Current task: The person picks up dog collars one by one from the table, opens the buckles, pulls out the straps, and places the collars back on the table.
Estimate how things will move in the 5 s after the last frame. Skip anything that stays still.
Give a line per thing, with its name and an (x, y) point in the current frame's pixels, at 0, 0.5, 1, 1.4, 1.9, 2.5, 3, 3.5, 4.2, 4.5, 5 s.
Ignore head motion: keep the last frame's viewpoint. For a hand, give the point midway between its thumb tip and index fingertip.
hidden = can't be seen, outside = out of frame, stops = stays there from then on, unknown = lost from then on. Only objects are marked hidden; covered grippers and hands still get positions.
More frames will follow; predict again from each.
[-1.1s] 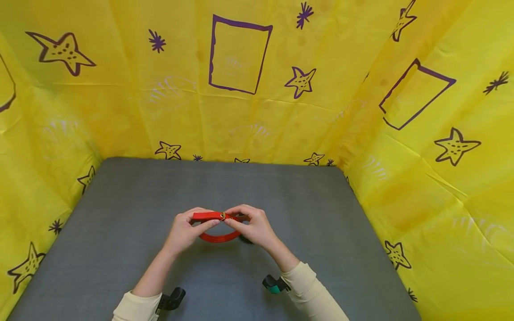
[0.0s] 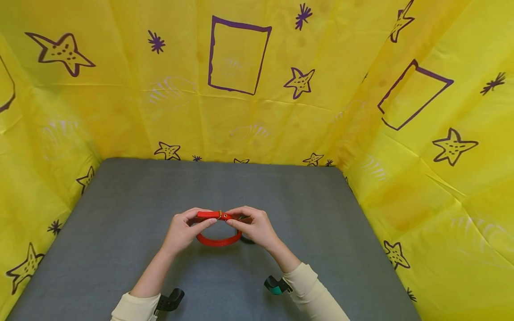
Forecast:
red dog collar: (218, 243) (218, 243) (219, 244) (218, 244) (219, 246) (220, 247) (220, 247) (222, 243) (224, 239) (225, 236) (225, 227)
left hand: (210, 220) (211, 221) (208, 219) (206, 217) (203, 216) (198, 213) (190, 210) (185, 209) (180, 208) (177, 209) (174, 206)
right hand: (223, 221) (223, 221) (226, 220) (229, 219) (233, 221) (240, 217) (245, 212) (251, 207) (257, 203) (260, 202) (265, 199)

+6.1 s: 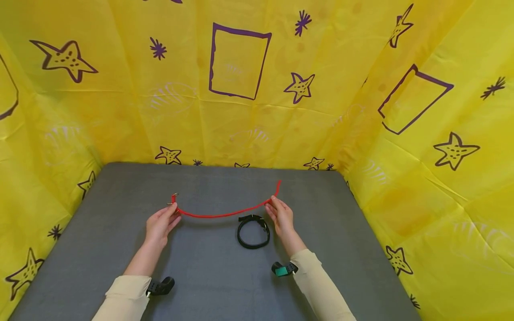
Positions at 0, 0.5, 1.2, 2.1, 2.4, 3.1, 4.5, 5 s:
left hand: (171, 205) (171, 203) (173, 202) (174, 202) (174, 202) (174, 202) (176, 203) (190, 204)

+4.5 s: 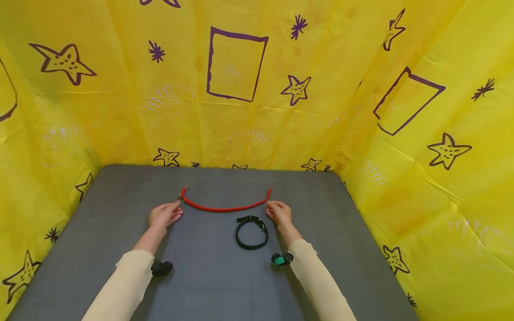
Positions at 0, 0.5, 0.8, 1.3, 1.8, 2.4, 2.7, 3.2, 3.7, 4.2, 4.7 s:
left hand: (174, 204) (188, 205) (194, 204) (202, 209) (209, 215) (220, 223) (226, 227) (231, 231) (234, 234) stops
right hand: (265, 204) (264, 206) (264, 207) (263, 211) (264, 217) (264, 224) (264, 226) (264, 229) stops

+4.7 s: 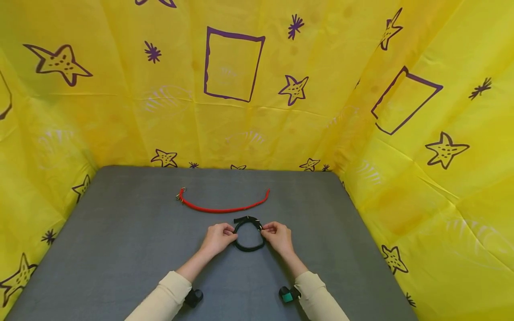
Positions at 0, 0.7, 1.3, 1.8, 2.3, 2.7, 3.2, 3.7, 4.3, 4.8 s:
black dog collar: (250, 249) (241, 243) (235, 238) (229, 234) (226, 234) stops
left hand: (232, 236) (223, 228) (215, 223) (209, 216) (207, 219) (206, 221) (204, 223) (204, 219) stops
right hand: (259, 232) (252, 222) (245, 217) (240, 216) (238, 217) (238, 218) (237, 219) (236, 214) (233, 217) (233, 220)

